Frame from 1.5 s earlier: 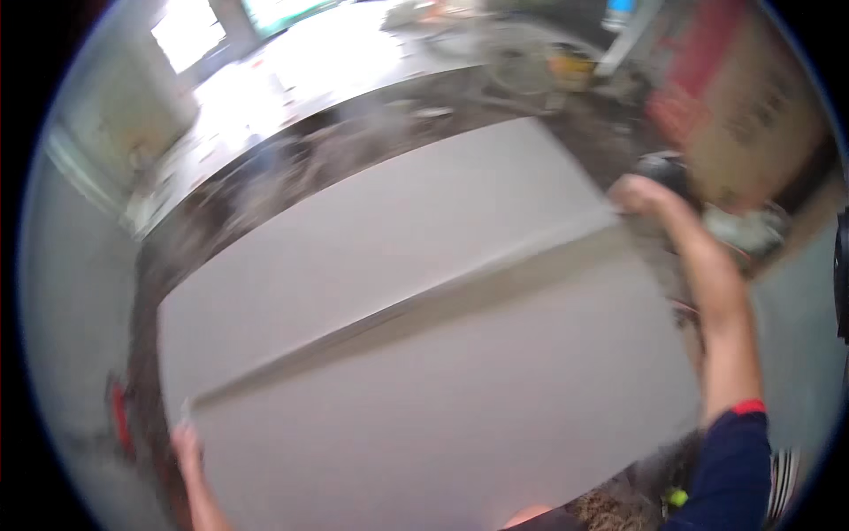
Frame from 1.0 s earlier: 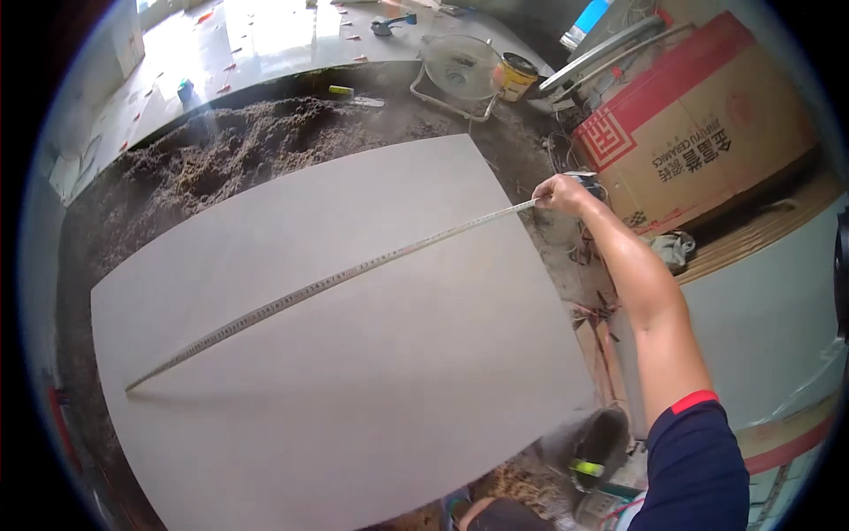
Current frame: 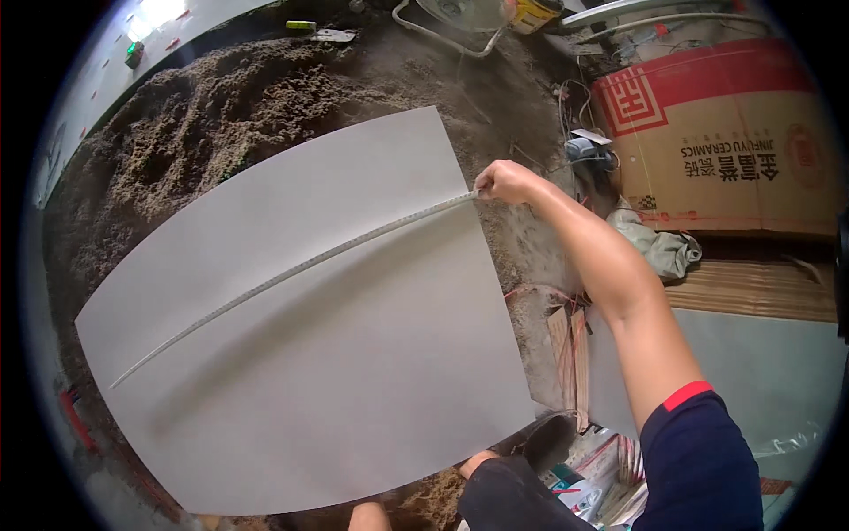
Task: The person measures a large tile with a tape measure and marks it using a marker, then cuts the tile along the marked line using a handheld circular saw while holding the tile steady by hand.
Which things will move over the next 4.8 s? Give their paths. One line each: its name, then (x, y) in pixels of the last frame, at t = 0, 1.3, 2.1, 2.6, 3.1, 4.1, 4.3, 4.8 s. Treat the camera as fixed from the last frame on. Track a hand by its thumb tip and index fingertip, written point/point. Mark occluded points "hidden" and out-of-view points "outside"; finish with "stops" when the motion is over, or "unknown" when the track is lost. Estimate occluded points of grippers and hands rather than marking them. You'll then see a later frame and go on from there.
long tape measure strip: (292, 271) (258, 240) hidden hidden hidden (403, 469) (408, 468) (397, 478)
white marker pen: hidden (116, 419) (98, 357) (99, 353) (111, 391) outside outside outside
left hand: outside (121, 432)/(115, 423) (102, 375)/(95, 362) (103, 374)/(97, 359) (119, 406)/(113, 398) outside outside outside
right hand: (484, 198)/(479, 187) (517, 182)/(509, 179) unknown

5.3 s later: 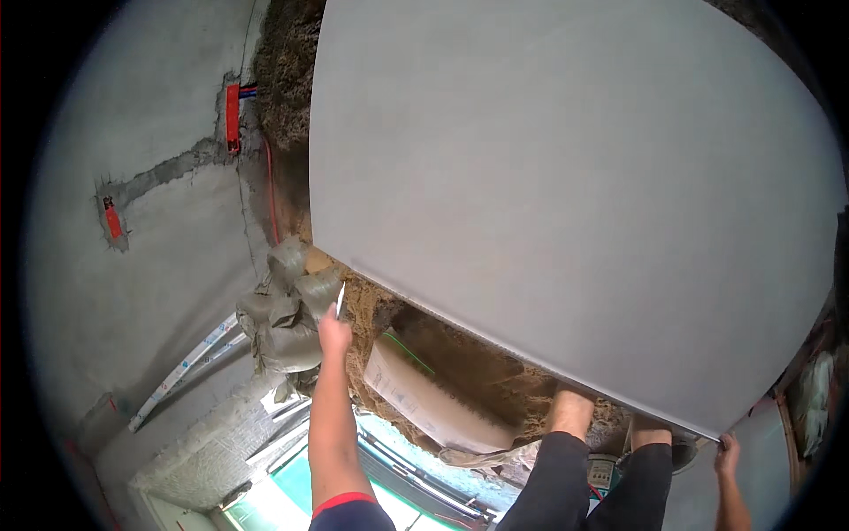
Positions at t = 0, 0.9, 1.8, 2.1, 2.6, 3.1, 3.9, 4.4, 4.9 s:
long tape measure strip: (517, 354) (521, 370) (557, 378) (530, 190) outside (538, 83) (459, 133) (517, 140) (469, 133)
white marker pen: (340, 301) (344, 286) (447, 460) (470, 507) (418, 497) (373, 483) (329, 352) (312, 254) (271, 236)
left hand: (340, 326)/(335, 306) (337, 310)/(336, 292) (449, 462)/(449, 463) (484, 511)/(489, 519) (476, 488)/(488, 494) (379, 485)/(388, 479) (260, 288)/(266, 293) (309, 255)/(316, 259) (269, 231)/(275, 235)
right hand: (720, 446)/(721, 443) (726, 451)/(727, 448) (740, 454)/(740, 449) (732, 487)/(733, 476) (716, 432)/(720, 415) (500, 431)/(513, 424) (387, 346)/(393, 350) (376, 371)/(388, 373) (368, 328)/(376, 335)

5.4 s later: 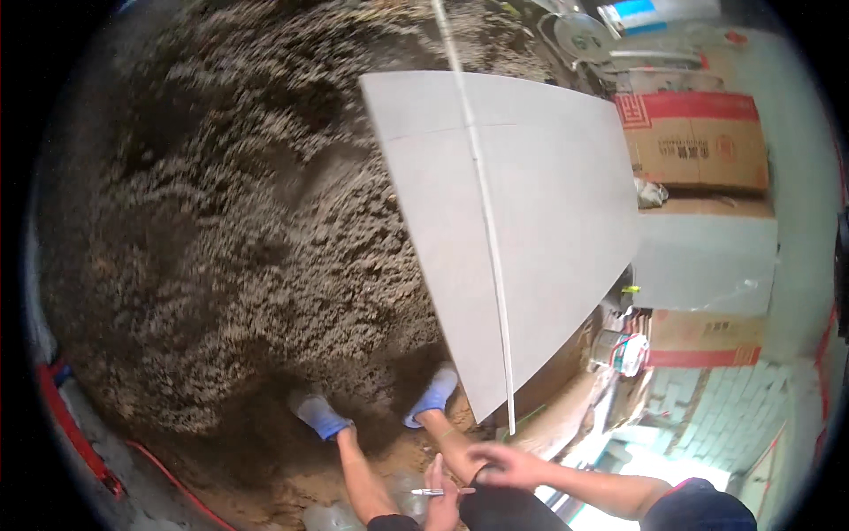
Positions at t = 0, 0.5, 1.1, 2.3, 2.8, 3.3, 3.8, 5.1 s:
long tape measure strip: (488, 226) (460, 247) (414, 284) (426, 249) (426, 252) (434, 253) (413, 279) (425, 224)
white marker pen: (428, 493) (536, 419) (512, 402) (514, 397) (519, 394) (517, 393) (515, 389) (488, 155)
left hand: (453, 479)/(449, 465) (473, 362)/(481, 309) (493, 294)/(490, 229) (486, 310)/(482, 236) (492, 310)/(482, 235) unknown
right hand: (487, 470)/(478, 450) (523, 426)/(527, 426) (511, 407)/(505, 406) (511, 405)/(504, 402) (515, 401)/(510, 400) (513, 401)/(508, 400) (512, 399)/(507, 398) (497, 176)/(490, 163)

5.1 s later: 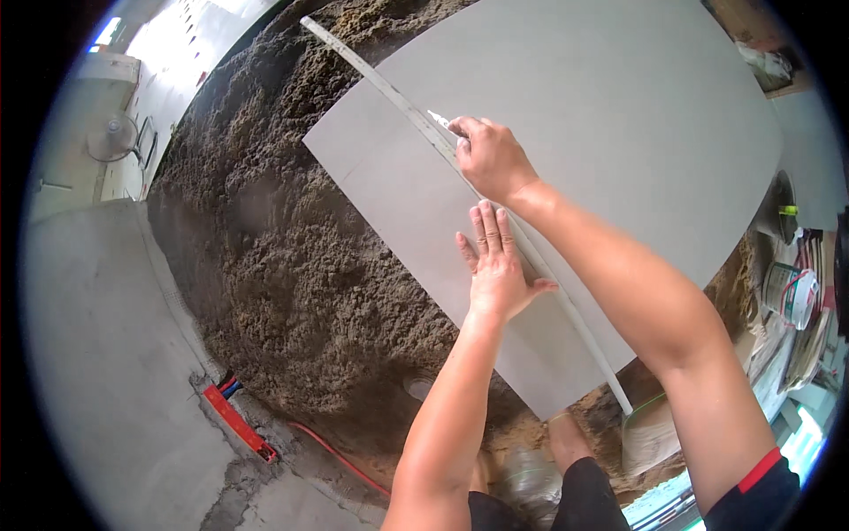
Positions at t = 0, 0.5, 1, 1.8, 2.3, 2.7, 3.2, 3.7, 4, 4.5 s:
long tape measure strip: (484, 196) (481, 195) (522, 246) (451, 299) (494, 448) (840, 233) hidden hidden hidden hidden
white marker pen: (444, 123) (467, 154) (607, 350) (562, 482) outside outside hidden hidden hidden hidden
left hand: (552, 286)/(494, 212) (553, 287)/(496, 213) (545, 281)/(489, 205) (453, 312)/(421, 286) (394, 466)/(382, 474) (460, 396)/(441, 396) (695, 385)/(686, 374) (755, 362)/(732, 373) (739, 313)/(722, 326) (770, 181)/(761, 191)
right hand: (466, 141)/(458, 128) (489, 165)/(483, 158) (628, 372)/(619, 360) (567, 488)/(574, 474) outside outside unknown

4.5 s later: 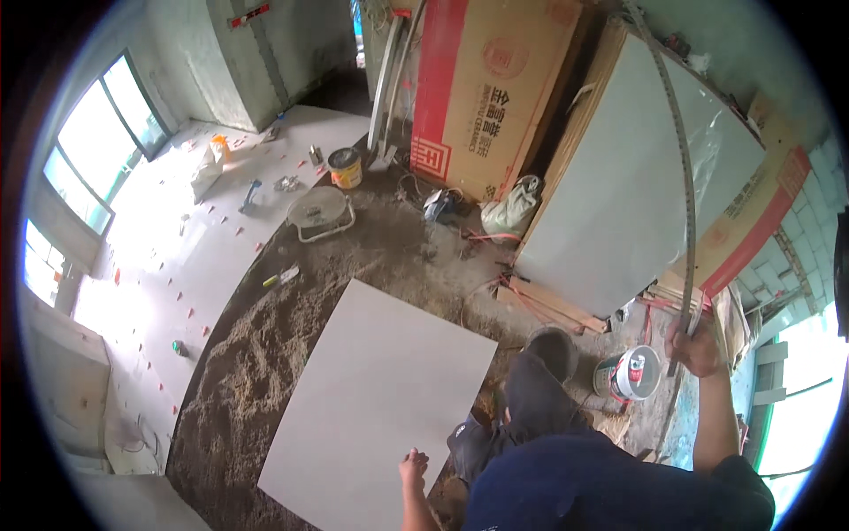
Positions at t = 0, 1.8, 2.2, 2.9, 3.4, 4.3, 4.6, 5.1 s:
long tape measure strip: (688, 186) (644, 47) (630, 40) stops
white marker pen: hidden (587, 19) (536, 118) (566, 121) (557, 102) (552, 118) (585, 96) hidden
left hand: (402, 458)/(406, 460) (538, 164)/(536, 169) (501, 157)/(501, 165) (542, 141)/(538, 123) (511, 96)/(512, 98) (540, 114)/(547, 112) (535, 114)/(534, 95) (440, 227)/(435, 228)
right hand: (657, 335)/(657, 333) (590, 16)/(576, 25) (528, 119)/(519, 129) (564, 112)/(550, 118) (565, 105)/(564, 111) (560, 122)/(559, 121) (599, 113)/(599, 111) (688, 108)/(690, 105)

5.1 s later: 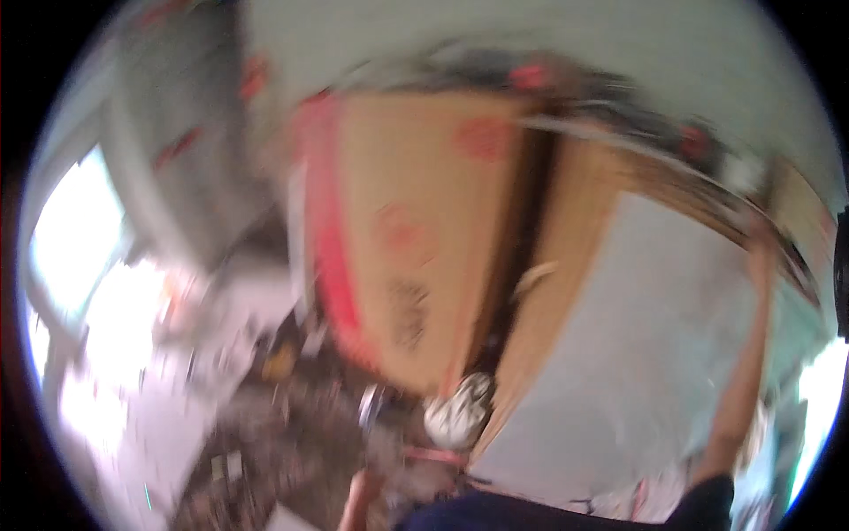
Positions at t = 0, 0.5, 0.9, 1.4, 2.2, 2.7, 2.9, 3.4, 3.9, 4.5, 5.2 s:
handheld circular saw: (373, 404) (373, 404) (373, 404) (373, 404) (373, 404) (373, 404) (381, 398) (366, 395) (328, 398) (239, 400) (160, 419)
left hand: (380, 479)/(375, 476) outside outside/(307, 530) outside outside outside outside outside outside outside (281, 525)/(284, 522)
right hand: (755, 246)/(755, 237) (604, 276)/(593, 257) (410, 417)/(410, 414) (407, 388)/(406, 386) (406, 382)/(411, 384) (439, 397)/(442, 412) (432, 392)/(428, 396) (398, 384)/(398, 389) (360, 392)/(360, 391) (232, 379)/(235, 383) (136, 407)/(143, 416)

